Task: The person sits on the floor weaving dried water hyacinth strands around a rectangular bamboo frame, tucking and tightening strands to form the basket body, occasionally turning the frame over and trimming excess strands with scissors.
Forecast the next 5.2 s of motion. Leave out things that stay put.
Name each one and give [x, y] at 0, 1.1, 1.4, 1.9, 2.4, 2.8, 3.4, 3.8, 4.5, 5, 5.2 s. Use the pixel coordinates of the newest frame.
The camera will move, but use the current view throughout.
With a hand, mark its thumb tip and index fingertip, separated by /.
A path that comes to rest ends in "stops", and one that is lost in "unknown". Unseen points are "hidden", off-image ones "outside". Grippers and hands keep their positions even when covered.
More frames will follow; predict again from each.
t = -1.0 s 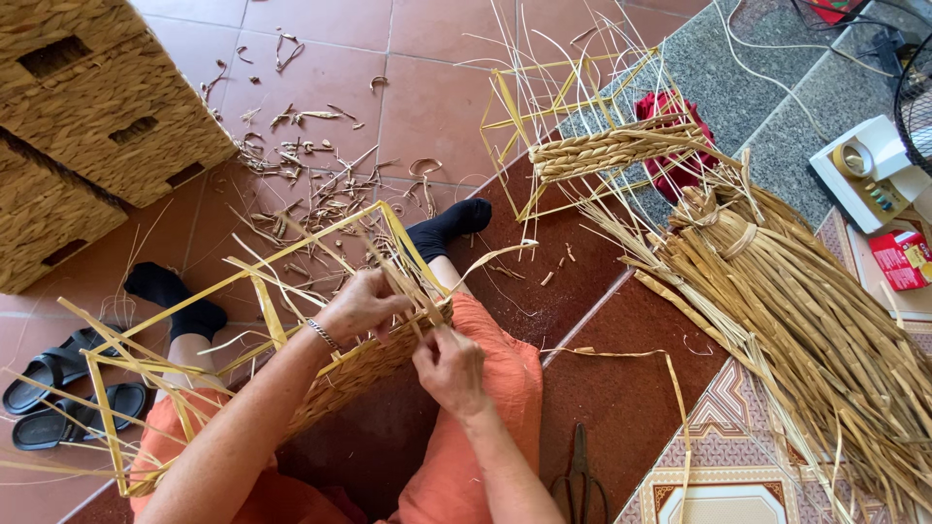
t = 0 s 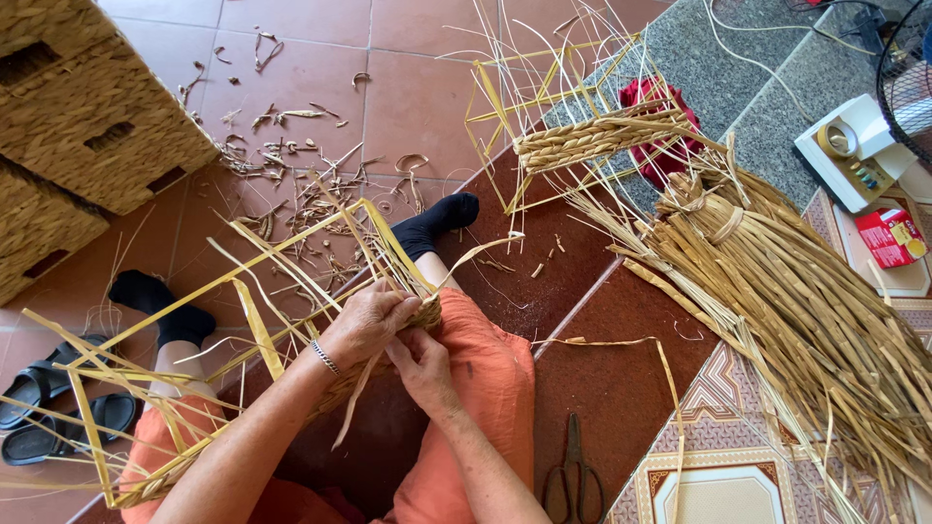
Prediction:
dried water hyacinth strand: [358, 390] [449, 421] [435, 381] [385, 210] [446, 266] [397, 241] [356, 188] [364, 204] [392, 271] [390, 279] [394, 286]
left hand: [415, 307]/[414, 303] [399, 339]/[400, 303] [410, 321]/[411, 298] [400, 295]/[389, 280] [414, 262]/[403, 260] [384, 243]/[382, 247] [372, 213]/[353, 194] [371, 254]/[380, 224] [390, 246]/[386, 253] [401, 303]/[404, 290] [403, 307]/[400, 295]
right hand: [390, 340]/[394, 349] [417, 351]/[417, 368] [422, 314]/[430, 298] [406, 305]/[408, 298] [420, 295]/[426, 293] [441, 310]/[443, 303] [405, 296]/[404, 297] [405, 294]/[406, 301] [413, 325]/[425, 322] [406, 321]/[418, 324] [405, 321]/[418, 323]

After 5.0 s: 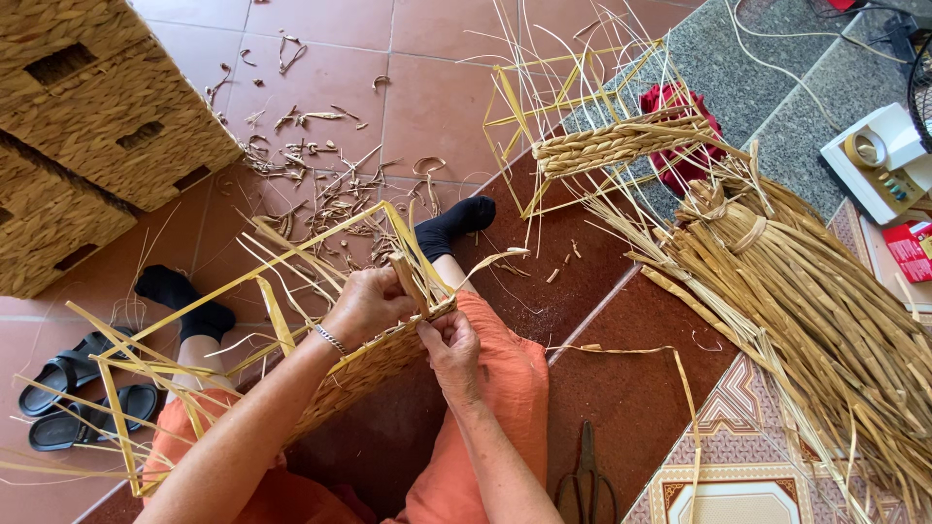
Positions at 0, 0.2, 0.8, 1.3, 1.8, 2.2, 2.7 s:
dried water hyacinth strand: [408, 282] [411, 289] [409, 296] [429, 386] [433, 403] [442, 415] [425, 420]
left hand: [418, 306]/[421, 293] [420, 310]/[417, 299] [414, 316]/[413, 297] [413, 318]/[413, 308] [408, 336]/[418, 317] [400, 342]/[416, 314] [409, 344]/[420, 320]
right hand: [422, 324]/[434, 327] [422, 324]/[434, 326] [413, 334]/[419, 336] [462, 449]/[468, 455] [431, 382]/[439, 367] [423, 365]/[430, 376] [408, 378]/[419, 385]

